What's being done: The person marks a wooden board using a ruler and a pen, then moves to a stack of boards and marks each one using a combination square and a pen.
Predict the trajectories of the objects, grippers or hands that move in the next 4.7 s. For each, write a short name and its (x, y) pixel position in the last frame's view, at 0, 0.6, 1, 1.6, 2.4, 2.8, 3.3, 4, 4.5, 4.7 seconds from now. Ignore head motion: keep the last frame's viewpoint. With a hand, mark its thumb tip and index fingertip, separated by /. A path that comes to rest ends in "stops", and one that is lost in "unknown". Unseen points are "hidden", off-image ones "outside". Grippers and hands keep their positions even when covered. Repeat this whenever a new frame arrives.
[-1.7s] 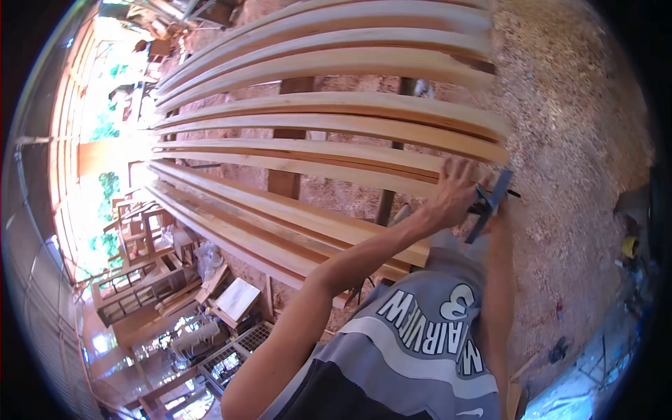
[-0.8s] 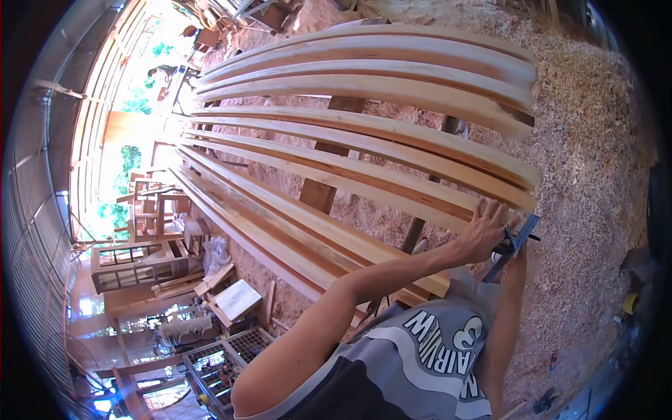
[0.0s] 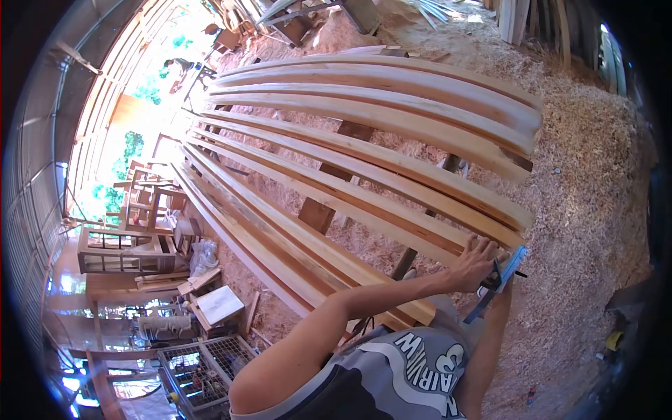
combination square: (495, 282) (488, 281) (488, 273) (504, 312) (522, 293) (515, 289) (515, 260) (525, 291) (490, 303) (497, 285)
pen with black cap: (520, 274) (509, 276) (532, 273) (553, 340) (554, 338) hidden hidden (547, 337) (553, 334) (558, 313)
left hand: (480, 279)/(506, 254) (475, 282)/(501, 253) (478, 278)/(500, 248) (504, 313)/(515, 300) (515, 302)/(522, 292) (515, 292)/(522, 282) (523, 270)/(529, 261) (520, 293)/(527, 284) (499, 301)/(505, 290) (501, 281)/(505, 272)
right hand: (509, 268)/(501, 257) (497, 264)/(486, 257) (524, 262)/(512, 270) (557, 326)/(544, 330) (553, 323)/(541, 325) (551, 326)/(539, 329) (554, 325)/(541, 326) (547, 325)/(537, 327) (555, 317)/(544, 317) (554, 303)/(544, 306)

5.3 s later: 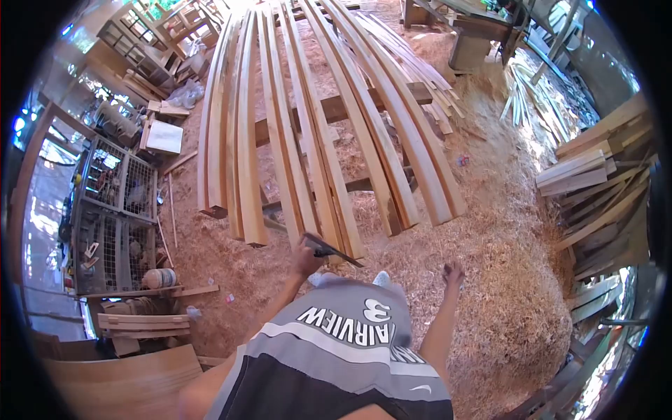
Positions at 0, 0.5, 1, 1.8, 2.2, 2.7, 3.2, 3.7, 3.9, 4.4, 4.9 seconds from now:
combination square: (327, 250) (321, 246) (315, 246) (319, 247) (317, 247) (323, 248) (324, 248) (323, 248) (329, 256) (335, 281) (336, 280)
pen with black cap: (394, 298) (444, 216) (434, 206) (434, 206) (434, 203) (380, 209) (376, 208) (380, 211) (373, 210) (327, 233) (328, 230)
left hand: (323, 252)/(325, 246) (322, 251)/(319, 245) (320, 251)/(316, 243) (322, 252)/(318, 245) (318, 251)/(316, 244) (324, 251)/(322, 247) (326, 253)/(322, 248) (323, 253)/(320, 247) (327, 262)/(324, 255) (336, 285)/(336, 278) (338, 285)/(337, 276)
right hand: (456, 262)/(451, 261) (443, 206)/(471, 205) (450, 203)/(459, 197) (447, 204)/(458, 198) (440, 199)/(460, 191) (388, 209)/(412, 190) (386, 208)/(408, 193) (390, 205)/(411, 193) (378, 208)/(402, 190) (319, 236)/(352, 205) (327, 232)/(352, 203)

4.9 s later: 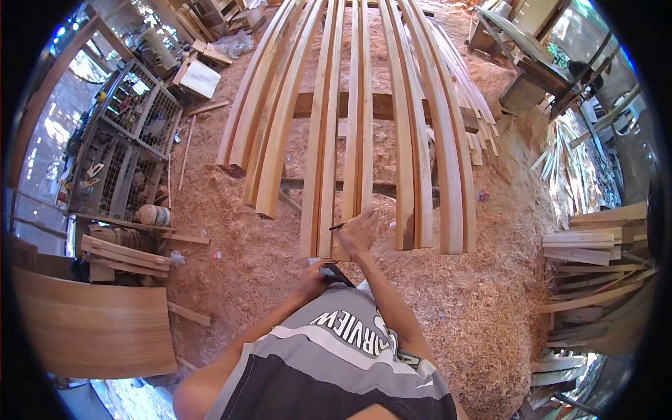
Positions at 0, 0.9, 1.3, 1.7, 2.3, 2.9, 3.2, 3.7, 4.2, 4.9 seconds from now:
combination square: (335, 275) (338, 273) (337, 274) (338, 274) (337, 275) (334, 276) (337, 277) (342, 274) (346, 268) (346, 268)

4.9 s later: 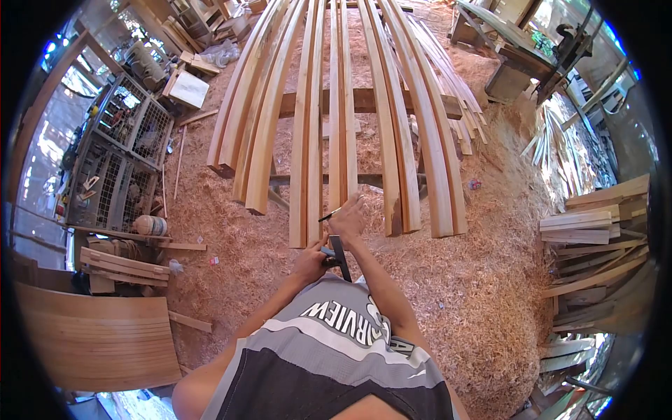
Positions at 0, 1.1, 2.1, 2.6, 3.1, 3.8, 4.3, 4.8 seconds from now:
combination square: (337, 257) (337, 258) (332, 262) (320, 256) (329, 237) (375, 245) (378, 253) (390, 253)
pen with black cap: (330, 215) (329, 216) (329, 216) (346, 227) (367, 240) (408, 264) (410, 273) (420, 277)
left hand: (330, 264)/(332, 258) (335, 266)/(331, 259) (332, 267)/(333, 257) (321, 259)/(321, 255) (294, 229)/(289, 220) (300, 210)/(322, 215) stops
right hand: (335, 215)/(361, 193) (335, 215)/(359, 193) (332, 215)/(360, 195) (336, 218)/(343, 219) (342, 228)/(336, 247) (392, 242)/(375, 250) (396, 250)/(378, 257) (407, 252)/(389, 261)

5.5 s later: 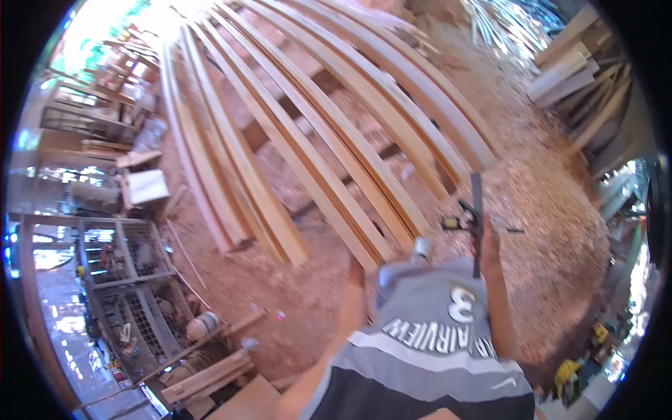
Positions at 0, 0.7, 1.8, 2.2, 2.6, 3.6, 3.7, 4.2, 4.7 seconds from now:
combination square: (470, 223) (484, 218) (417, 299) (393, 264) (390, 252) (388, 249) (387, 249) (372, 290) (349, 262)
pen with black cap: (510, 230) (521, 231) (441, 321) (405, 290) (406, 273) (392, 263) (393, 263) (351, 322) (325, 289)
long grooved wooden board: (276, 123) (279, 130) (283, 191) stops
left hand: (340, 220)/(360, 217) (340, 232)/(356, 227) (351, 255)/(390, 240) (346, 254)/(390, 246) (343, 235)/(381, 220) (329, 247)/(360, 234) (329, 247)/(361, 234) (337, 271)/(371, 262) (334, 268)/(343, 267)
right hand: (487, 212)/(470, 225) (501, 211)/(481, 221) (419, 303)/(413, 306) (395, 269)/(390, 265) (396, 255)/(386, 250) (384, 255)/(381, 258) (386, 259)/(383, 262) (366, 307)/(367, 300) (343, 293)/(347, 290)

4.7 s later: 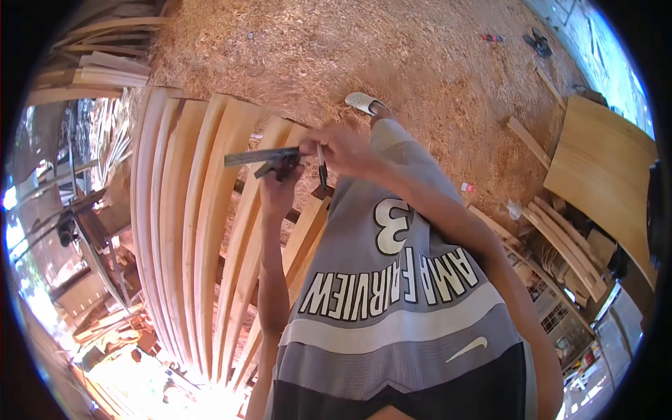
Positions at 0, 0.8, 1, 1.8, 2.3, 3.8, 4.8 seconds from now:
combination square: (273, 160) (294, 144) (296, 144) (301, 144) (300, 147) (299, 159) (284, 205)
pen with black cap: (321, 168) (378, 114) (369, 119) (358, 115) (355, 119) (369, 106) (304, 85)
left hand: (300, 169)/(295, 159) (303, 151)/(298, 145) (303, 150)/(298, 145) (307, 152)/(300, 143) (308, 153)/(303, 145) (302, 161)/(300, 151) (290, 207)/(281, 200)
right hand: (308, 144)/(308, 141) (350, 120)/(353, 122) (347, 116)/(344, 125) (339, 112)/(331, 127) (341, 118)/(335, 132) (360, 95)/(345, 99) (298, 99)/(307, 97)

